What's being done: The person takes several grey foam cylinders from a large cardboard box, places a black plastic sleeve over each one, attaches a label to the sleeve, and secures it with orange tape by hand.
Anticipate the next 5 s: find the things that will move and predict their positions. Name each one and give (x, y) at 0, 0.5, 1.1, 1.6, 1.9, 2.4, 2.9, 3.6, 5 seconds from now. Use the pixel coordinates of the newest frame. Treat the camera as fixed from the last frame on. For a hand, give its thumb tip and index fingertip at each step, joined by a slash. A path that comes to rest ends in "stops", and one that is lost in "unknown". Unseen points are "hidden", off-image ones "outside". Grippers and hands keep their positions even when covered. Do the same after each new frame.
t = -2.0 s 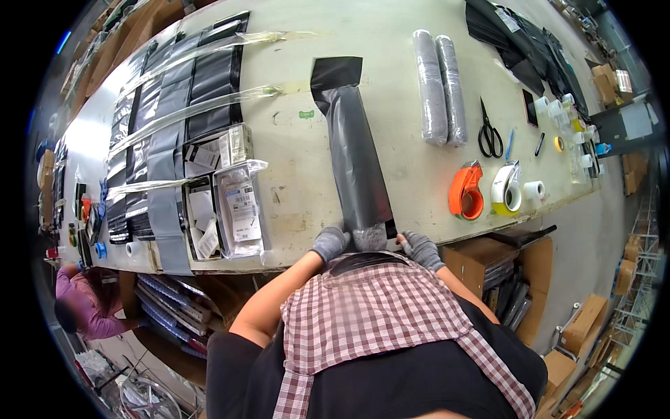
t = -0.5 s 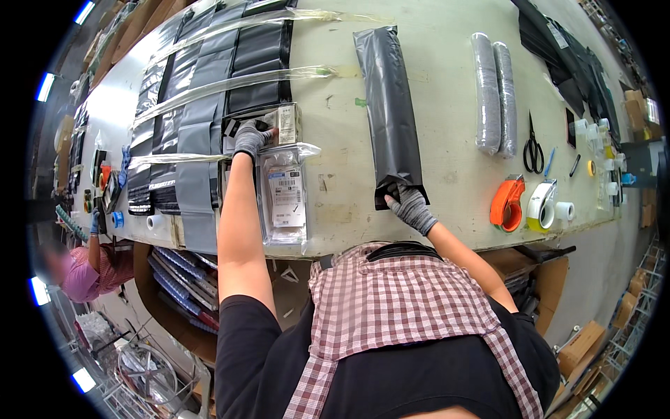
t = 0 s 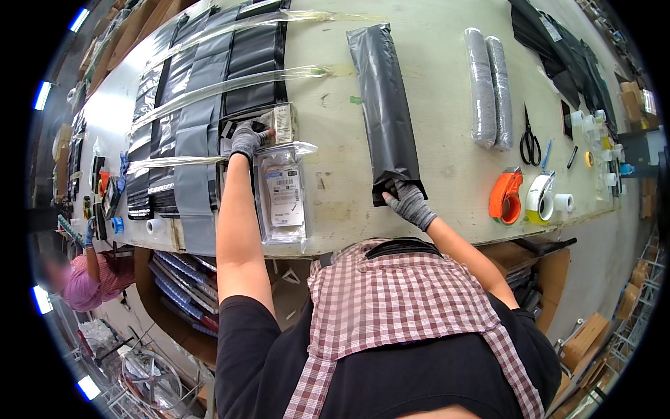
black plastic sleeve: (386, 113) (388, 113) (384, 105) (383, 107) (384, 107) (385, 111) (388, 104) (386, 96) (390, 136)
small white barcode tag: hidden (329, 141) (394, 187) hidden hidden hidden hidden hidden hidden
white shipping label: (285, 195) (285, 195) (285, 195) (285, 195) (285, 195) (285, 195) (285, 195) hidden (277, 182)
left hand: (268, 133)/(260, 129) (309, 156)/(309, 151) (386, 177)/(389, 169) (395, 186)/(395, 180) (406, 182)/(404, 176) (307, 299)/(302, 298) (380, 182)/(388, 179) (377, 147)/(366, 144) (283, 209)/(279, 206)
right hand: (384, 195)/(390, 181) (389, 199)/(386, 204) (393, 185)/(386, 184) (403, 177)/(411, 165) (410, 170)/(403, 177) (425, 173)/(426, 173) (416, 176)/(412, 171) (410, 141)/(419, 130) (386, 188)/(387, 167)

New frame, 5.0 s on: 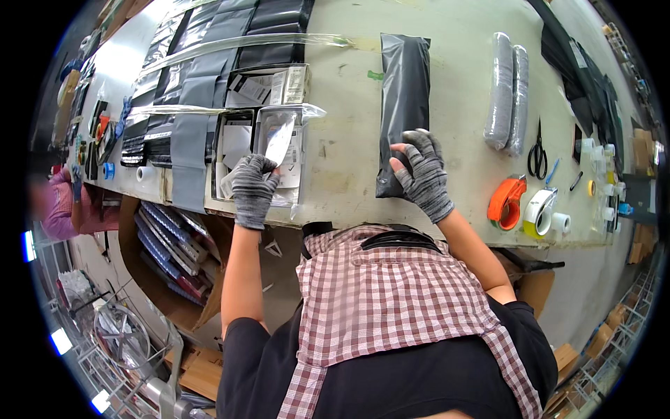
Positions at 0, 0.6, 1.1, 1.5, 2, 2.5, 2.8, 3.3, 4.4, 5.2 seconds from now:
black plastic sleeve: (405, 113) (420, 116) (420, 116) (420, 116) (420, 116) (414, 119) (409, 159) (421, 179) (360, 171) (402, 183)
orange tape dispenser: (506, 203) (506, 203) (506, 203) (506, 203) (506, 203) (506, 203) (504, 191) (418, 262) (364, 261) (406, 257)
white shipping label: (280, 140) (386, 127) (383, 130) (363, 156) (403, 100) (410, 111) (386, 174) (399, 179) hidden hidden
left hand: (280, 171)/(276, 167) (359, 175)/(360, 174) (362, 175)/(364, 179) (372, 177)/(369, 182) (269, 288)/(259, 280) (415, 119)/(402, 80) (390, 204)/(370, 159) (378, 233)/(380, 233) (310, 230)/(336, 223) (351, 224)/(357, 221)
right hand: (391, 167)/(395, 146) (386, 151)/(379, 155) (382, 156)/(380, 151) (382, 171)/(382, 168) (436, 115)/(429, 109) (463, 175)/(467, 171) (479, 203)/(492, 207) (435, 284)/(428, 266) (372, 260)/(378, 247) (411, 252)/(421, 252)

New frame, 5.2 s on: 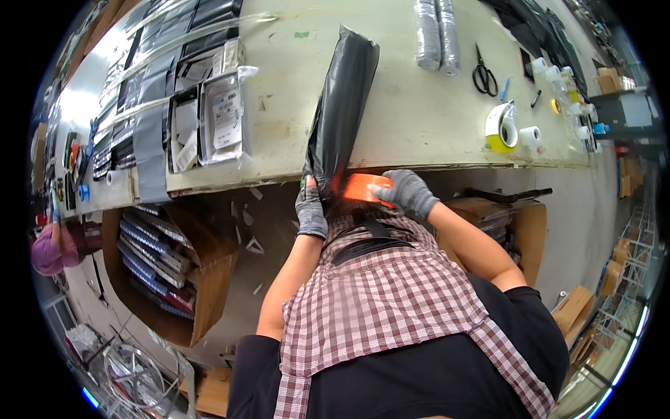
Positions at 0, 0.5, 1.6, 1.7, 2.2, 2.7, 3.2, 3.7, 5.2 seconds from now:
black plastic sleeve: (341, 115) (343, 113) outside outside hidden hidden hidden hidden hidden
black plastic sleeve: hidden hidden hidden hidden hidden (225, 45) (211, 51) (342, 79) (336, 93)
grey foam cylinder: (427, 25) (427, 25) (427, 25) (427, 25) (424, 15) (406, 40) (322, 3) (391, 27) (338, 149)
orange tape dispenser: (364, 189) (467, 127) (461, 120) stops
left hand: (306, 175)/(314, 174) (318, 172)/(335, 177) (291, 181)/(294, 180) (313, 164)/(315, 163) (194, 70)/(195, 65) (213, 55)/(218, 50) (224, 59)/(228, 47) (338, 115)/(345, 106) (322, 155)/(323, 135)
right hand: (372, 187)/(386, 190) (450, 147)/(467, 133) (342, 53)/(341, 41) outside (422, 64)/(426, 40) (412, 100)/(414, 77) (280, 23)/(262, 50) (393, 77)/(407, 45) (372, 157)/(377, 161)

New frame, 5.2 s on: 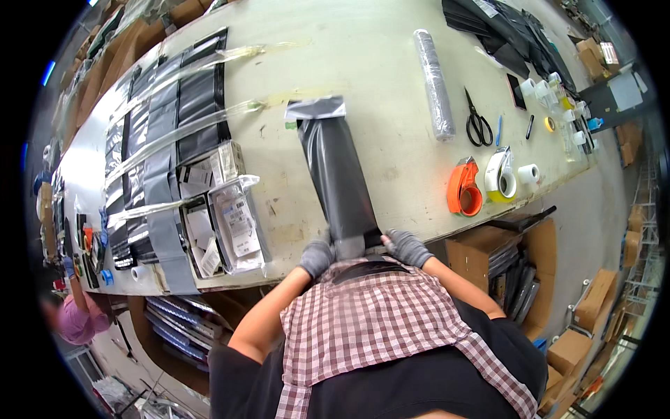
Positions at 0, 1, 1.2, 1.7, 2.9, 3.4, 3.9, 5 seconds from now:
black plastic sleeve: (337, 174) (313, 120) (315, 118) (315, 119) (313, 117) (309, 119) (311, 123) (313, 127)
small white barcode tag: hidden hidden hidden hidden (212, 157) (352, 192) hidden hidden
left hand: (334, 236)/(332, 217) (228, 175)/(218, 177) (228, 175)/(219, 176) (228, 167)/(215, 172) (218, 165)/(213, 165) (330, 179)/(329, 168) (325, 189)/(324, 184) (310, 215)/(317, 201)
right hand: (381, 235)/(386, 234) (337, 194)/(343, 179) (338, 196)/(343, 178) (339, 199)/(338, 179) (336, 202)/(335, 185) (359, 204)/(357, 206) (349, 183)/(351, 178) (358, 174)/(345, 173)

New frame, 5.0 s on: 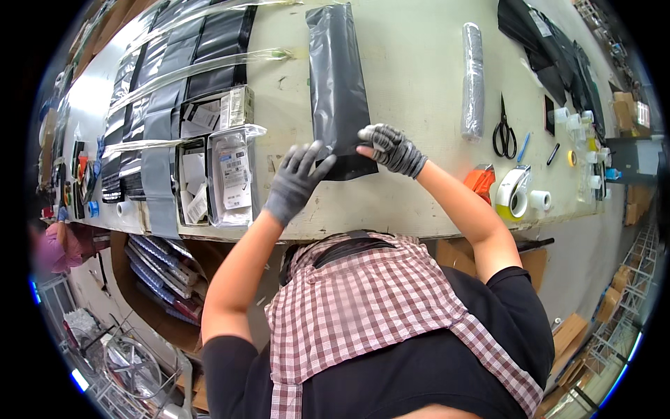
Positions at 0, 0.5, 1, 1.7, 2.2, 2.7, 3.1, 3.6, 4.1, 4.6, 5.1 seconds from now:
black plastic sleeve: (339, 90) (350, 63) (353, 74) (343, 96) (337, 118) (337, 114) (337, 114) (337, 114) (337, 114) (337, 114) (347, 167)
white shipping label: (236, 179) (236, 179) (236, 179) (234, 171) (239, 163) (305, 148) (318, 135) (305, 144) (339, 169) (339, 110) (337, 181)
left hand: (312, 181)/(323, 169) (332, 107)/(335, 107) (324, 117)/(297, 98) (251, 189)/(243, 173) (241, 193)/(237, 189) (316, 195)/(303, 180) (307, 182)/(311, 180) (312, 183)/(318, 187) (263, 239)/(262, 234) (343, 147)/(337, 116) (345, 203)/(335, 159)
right hand: (373, 152)/(360, 147) (389, 96)/(386, 97) (371, 120)/(382, 105) (347, 140)/(353, 113) (342, 180)/(339, 162) (319, 158)/(310, 161) (328, 149)/(327, 147) (325, 150)/(331, 131) (375, 137)/(372, 139) (375, 126)/(360, 114) (453, 199)/(470, 202)

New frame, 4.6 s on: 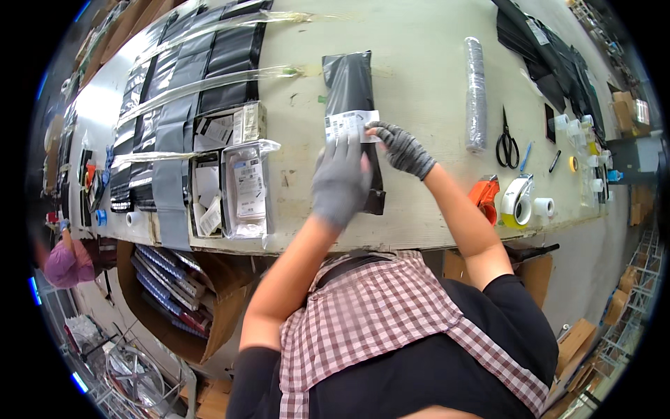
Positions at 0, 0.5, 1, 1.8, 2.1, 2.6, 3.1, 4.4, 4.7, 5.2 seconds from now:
black plastic sleeve: (353, 128) (360, 181) (370, 211) (368, 202) (310, 194) (358, 199) (360, 203) hidden hidden hidden
black plastic sleeve: hidden hidden hidden hidden hidden hidden hidden (246, 34) (232, 55) (228, 51)
grey foam cylinder: (476, 93) (476, 93) (476, 93) (476, 93) (476, 93) (476, 93) (476, 93) (486, 98) (441, 123) (418, 115)
orange tape dispenser: (484, 198) (481, 203) (383, 281) (380, 278) (338, 281) (379, 268) (480, 211) (478, 202) stops
white shipping label: (352, 127) (345, 194) (353, 208) (367, 195) hidden hidden hidden hidden hidden hidden
left hand: (356, 162)/(350, 132) (356, 216)/(347, 174) (341, 255)/(352, 257) (343, 254)/(333, 247) (295, 249)/(313, 243) (334, 245)/(338, 247) (339, 255)/(321, 230) (290, 185)/(288, 186) (223, 99)/(226, 93) (208, 82)/(209, 77)
right hand: (385, 142)/(371, 130) (460, 210)/(476, 213) (406, 297)/(400, 281) (380, 282)/(398, 273) (345, 276)/(353, 261) (388, 265)/(403, 258) (469, 221)/(488, 210) (458, 96)/(469, 76) (433, 168)/(437, 138) (328, 110)/(316, 120)

